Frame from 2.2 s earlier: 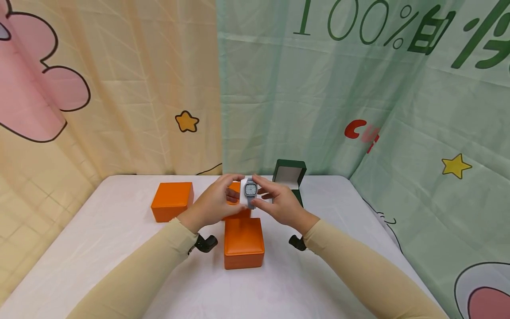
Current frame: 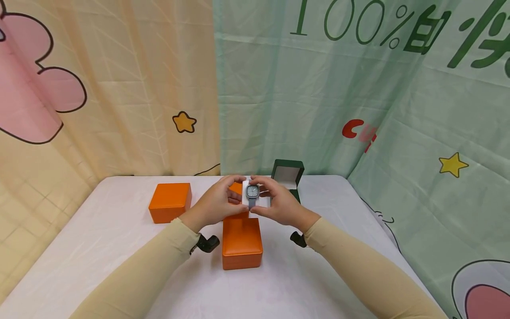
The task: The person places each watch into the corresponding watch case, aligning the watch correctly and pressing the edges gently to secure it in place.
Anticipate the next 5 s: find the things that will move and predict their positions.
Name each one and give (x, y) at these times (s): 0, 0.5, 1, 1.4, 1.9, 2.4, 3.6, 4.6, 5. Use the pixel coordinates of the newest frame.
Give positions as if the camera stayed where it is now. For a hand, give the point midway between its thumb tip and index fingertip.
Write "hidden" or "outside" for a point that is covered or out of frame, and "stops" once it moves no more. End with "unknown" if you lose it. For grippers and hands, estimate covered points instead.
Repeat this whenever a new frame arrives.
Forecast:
blue-gray watch on white cushion: (252, 194) (253, 194) (253, 193) (257, 190) (270, 186) (282, 184) (288, 193) (287, 199) (288, 199)
left hand: (245, 195) (246, 195) (247, 194) (251, 191) (264, 187) (276, 184) (282, 195) (282, 203) (282, 204)
right hand: (248, 198) (248, 197) (253, 194) (259, 191) (271, 186) (284, 184) (289, 194) (289, 201) (290, 201)

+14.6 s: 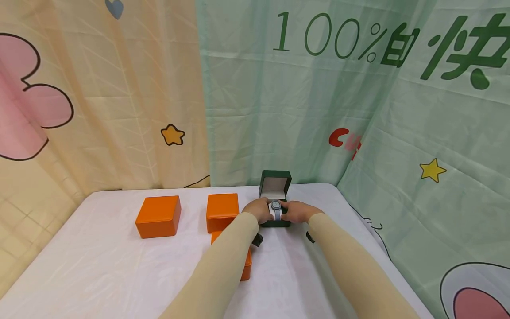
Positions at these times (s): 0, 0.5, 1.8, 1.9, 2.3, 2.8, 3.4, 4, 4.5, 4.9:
left hand: (270, 213) (270, 213) (263, 185) (263, 177) (266, 174) (265, 173) (265, 175) stops
right hand: (278, 211) (278, 211) (292, 185) (292, 178) (286, 172) (287, 172) (287, 174) stops

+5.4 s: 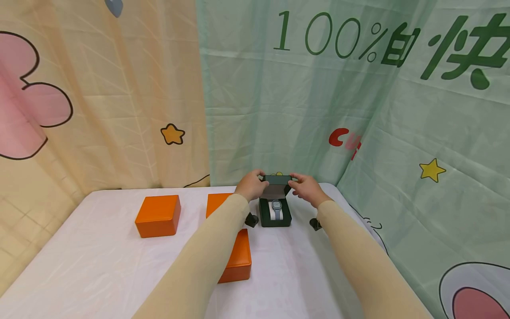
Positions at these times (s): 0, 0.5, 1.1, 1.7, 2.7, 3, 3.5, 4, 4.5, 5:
left hand: (266, 179) (266, 181) (266, 183) (266, 184) (266, 185) (267, 186) (268, 187) (268, 188) stops
right hand: (288, 178) (288, 180) (287, 181) (287, 181) (287, 184) (288, 184) (287, 186) (288, 188) stops

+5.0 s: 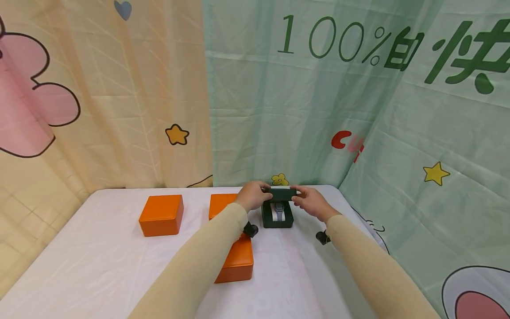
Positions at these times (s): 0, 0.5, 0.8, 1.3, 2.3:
left hand: (270, 193) (270, 195) (271, 197) (270, 201) (267, 212)
right hand: (290, 193) (289, 196) (290, 197) (289, 202) (288, 211)

